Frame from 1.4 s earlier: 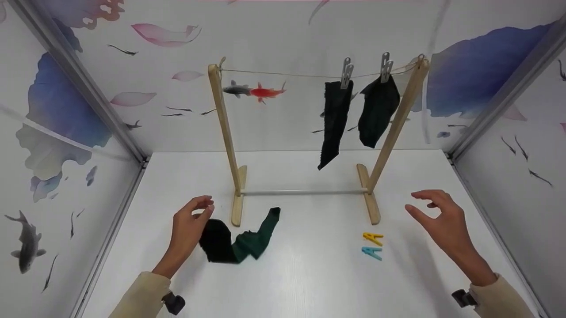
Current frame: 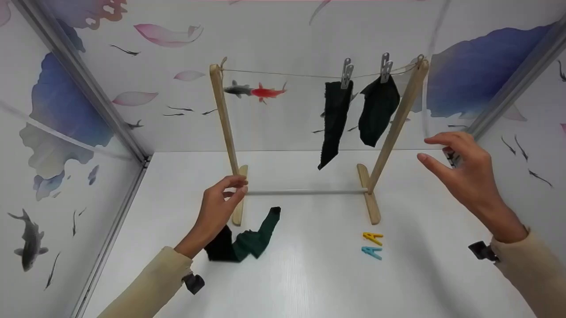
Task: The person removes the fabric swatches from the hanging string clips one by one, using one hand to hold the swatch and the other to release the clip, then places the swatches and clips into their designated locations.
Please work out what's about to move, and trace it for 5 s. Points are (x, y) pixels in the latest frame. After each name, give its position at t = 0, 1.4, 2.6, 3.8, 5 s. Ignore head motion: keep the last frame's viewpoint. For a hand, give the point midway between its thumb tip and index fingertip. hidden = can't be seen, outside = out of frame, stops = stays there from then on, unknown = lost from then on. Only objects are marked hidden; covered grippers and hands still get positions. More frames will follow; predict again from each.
dark green fabric swatch: (335, 122) (335, 122) (335, 122) (336, 124) (319, 135)
gray clothespin: (347, 73) (347, 73) (347, 73) (347, 75) (355, 65)
left hand: (252, 184) (289, 149) (330, 117) (346, 105) (327, 115)
right hand: (426, 151) (415, 86) (364, 71) (348, 70) (367, 62)

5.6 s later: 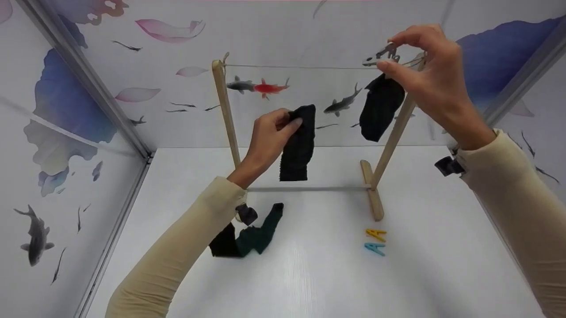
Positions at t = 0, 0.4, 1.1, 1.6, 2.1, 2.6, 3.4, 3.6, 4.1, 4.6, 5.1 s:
dark green fabric swatch: (299, 144) (284, 152) (269, 163) (256, 172) (250, 184) (235, 193) (203, 206) (196, 210) (185, 219) (167, 239) (190, 245)
gray clothespin: (378, 58) (389, 75) (391, 112) (391, 145) (396, 163) (400, 178) (404, 195) (404, 197) (405, 205) (404, 212) (399, 227)
left hand: (305, 125) (290, 131) (273, 143) (259, 155) (251, 168) (235, 177) (198, 192) (190, 196) (176, 207) (163, 216) (184, 219)
right hand: (387, 57) (400, 77) (402, 118) (401, 147) (406, 166) (409, 181) (413, 198) (414, 200) (414, 208) (413, 215) (406, 228)

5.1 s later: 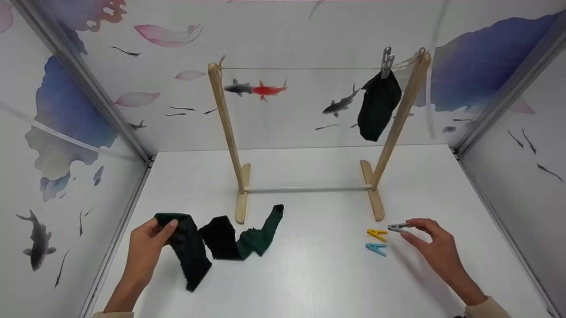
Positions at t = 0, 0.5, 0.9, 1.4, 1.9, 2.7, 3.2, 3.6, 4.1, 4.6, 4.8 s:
dark green fabric swatch: (189, 247) (195, 239) (195, 235) (195, 233) (196, 232) (196, 233) (194, 235) (186, 240) stops
gray clothespin: (400, 227) (399, 231) (399, 233) (397, 235) stops
left hand: (184, 222) (189, 216) (187, 214) (187, 213) (190, 212) (189, 218) (183, 212) (180, 207) (188, 200) (197, 191) (201, 188)
right hand: (406, 228) (406, 231) (405, 233) (404, 234) (403, 235) (403, 240) (406, 238) (419, 222) (433, 206) (441, 191) (443, 185)

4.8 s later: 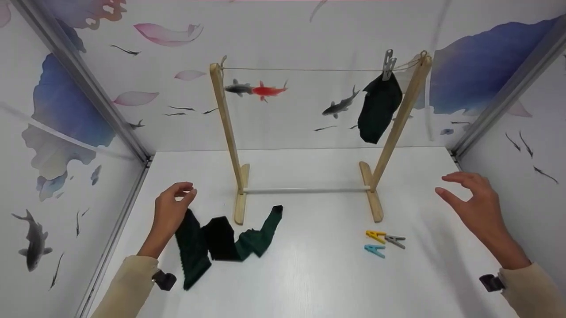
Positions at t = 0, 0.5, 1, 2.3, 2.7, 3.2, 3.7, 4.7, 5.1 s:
left hand: (200, 188) (210, 181) (224, 177) (274, 161) (292, 154) (320, 139) (335, 130) (371, 100) (380, 88)
right hand: (442, 187) (447, 169) (450, 154) (441, 108) (437, 88) (426, 67) (411, 65) (393, 61) (393, 62)

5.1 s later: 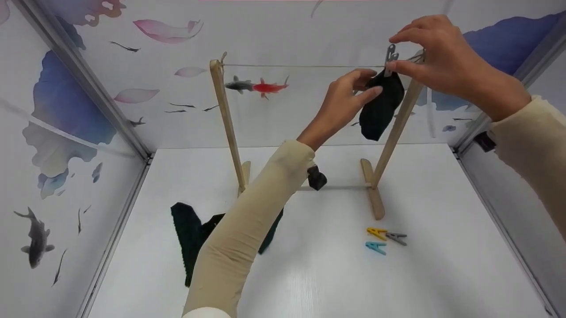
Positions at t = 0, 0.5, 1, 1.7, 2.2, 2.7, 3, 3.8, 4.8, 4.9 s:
dark green fabric swatch: (381, 105) (383, 108) (375, 105) (344, 128) (324, 141) (311, 146) (303, 149) (284, 163) (280, 209) (281, 214)
gray clothespin: (390, 60) (391, 63) (392, 63) (403, 49) (404, 56) (411, 63) (416, 72) (423, 112) (404, 179) (403, 184)
left hand: (381, 85) (389, 84) (379, 87) (353, 113) (335, 125) (320, 129) (311, 131) (290, 149) (285, 197) (286, 202)
right hand: (395, 58) (395, 59) (403, 60) (416, 41) (417, 52) (422, 63) (427, 74) (432, 119) (414, 183) (413, 188)

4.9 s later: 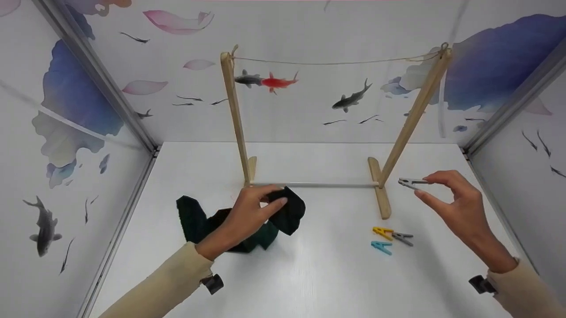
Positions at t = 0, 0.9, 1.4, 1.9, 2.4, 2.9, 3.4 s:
dark green fabric swatch: (287, 210) (294, 247) (291, 256) (265, 260) (250, 260) (244, 260) (244, 261)
gray clothespin: (412, 184) (397, 209) (395, 216) (399, 225) (400, 242) (403, 251) (403, 252)
left hand: (293, 199) (296, 235) (291, 243) (262, 242) (240, 242) (230, 241) (225, 244)
right hand: (422, 188) (406, 213) (404, 219) (407, 228) (407, 243) (410, 250) (412, 254)

